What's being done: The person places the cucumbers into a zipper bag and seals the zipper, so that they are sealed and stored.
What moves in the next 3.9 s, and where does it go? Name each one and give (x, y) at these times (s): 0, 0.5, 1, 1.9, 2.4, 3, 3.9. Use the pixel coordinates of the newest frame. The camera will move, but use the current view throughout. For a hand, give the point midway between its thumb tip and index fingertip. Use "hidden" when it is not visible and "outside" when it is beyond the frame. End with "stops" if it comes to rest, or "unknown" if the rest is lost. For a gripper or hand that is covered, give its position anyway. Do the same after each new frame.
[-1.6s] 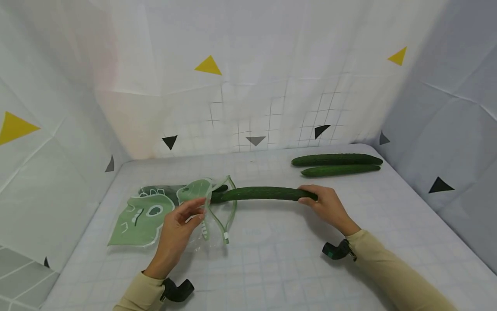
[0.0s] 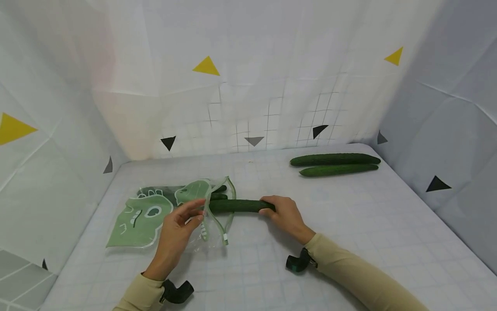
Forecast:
long green cucumber: (224, 206) (231, 208) (225, 206) (217, 205) (207, 206) (194, 207) (184, 209)
right hand: (264, 208) (274, 211) (271, 209) (258, 204) (248, 205) (236, 205) (227, 208)

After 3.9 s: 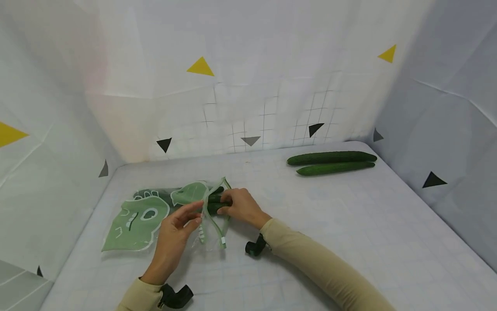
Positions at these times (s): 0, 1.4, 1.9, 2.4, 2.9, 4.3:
right hand: (224, 209) (270, 188) (322, 168) (349, 163) (358, 161) (358, 158)

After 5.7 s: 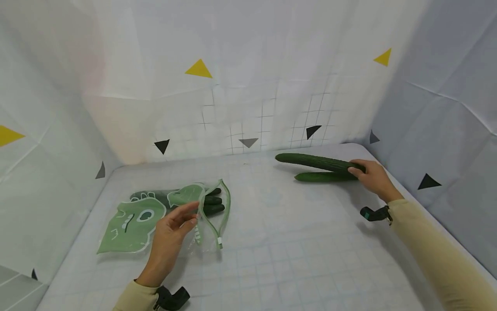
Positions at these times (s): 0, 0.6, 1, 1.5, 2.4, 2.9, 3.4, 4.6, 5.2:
thick bumpy green cucumber: (322, 162) (309, 169) (298, 176) (284, 187) (258, 206) (240, 212) (224, 215) (224, 220) (225, 219)
right hand: (354, 165) (342, 170) (332, 176) (320, 186) (296, 202) (283, 208) (267, 210) (278, 222) (279, 218)

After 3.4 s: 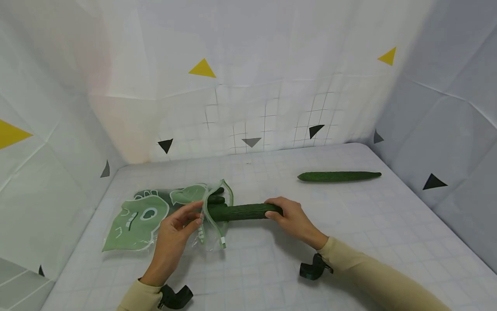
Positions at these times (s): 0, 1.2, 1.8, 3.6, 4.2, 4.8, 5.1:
thick bumpy green cucumber: (227, 213) (227, 218) (228, 217) (197, 220) (186, 220) (177, 220) (173, 219)
right hand: (270, 209) (281, 221) (281, 217) (247, 219) (238, 218) (229, 217) (226, 216)

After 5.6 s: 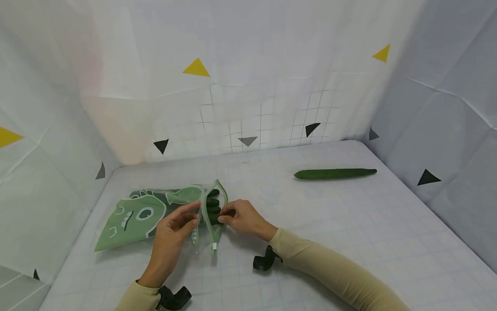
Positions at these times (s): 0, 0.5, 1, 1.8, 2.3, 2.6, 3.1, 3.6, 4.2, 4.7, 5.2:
left hand: (204, 211) (205, 212) (207, 214) (207, 212) (206, 212) (207, 212) (208, 214) (206, 214) (171, 208) (91, 243) (104, 256)
right hand: (223, 219) (221, 223) (222, 229) (222, 215) (226, 215) (220, 218) (221, 222) (225, 221) (231, 234) (223, 243) (222, 244)

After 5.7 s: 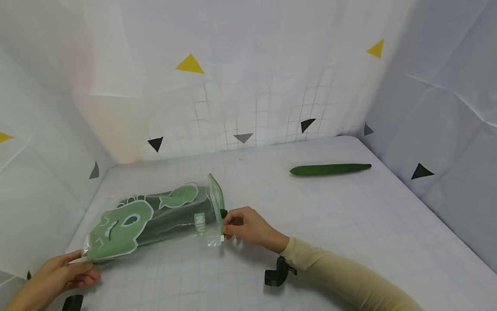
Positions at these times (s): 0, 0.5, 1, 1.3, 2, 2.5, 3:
left hand: (95, 259) (91, 252) (145, 223) (218, 242) (221, 240) (225, 235) unknown
right hand: (227, 232) (232, 214) (229, 219) (228, 216) (227, 223) (225, 224) unknown

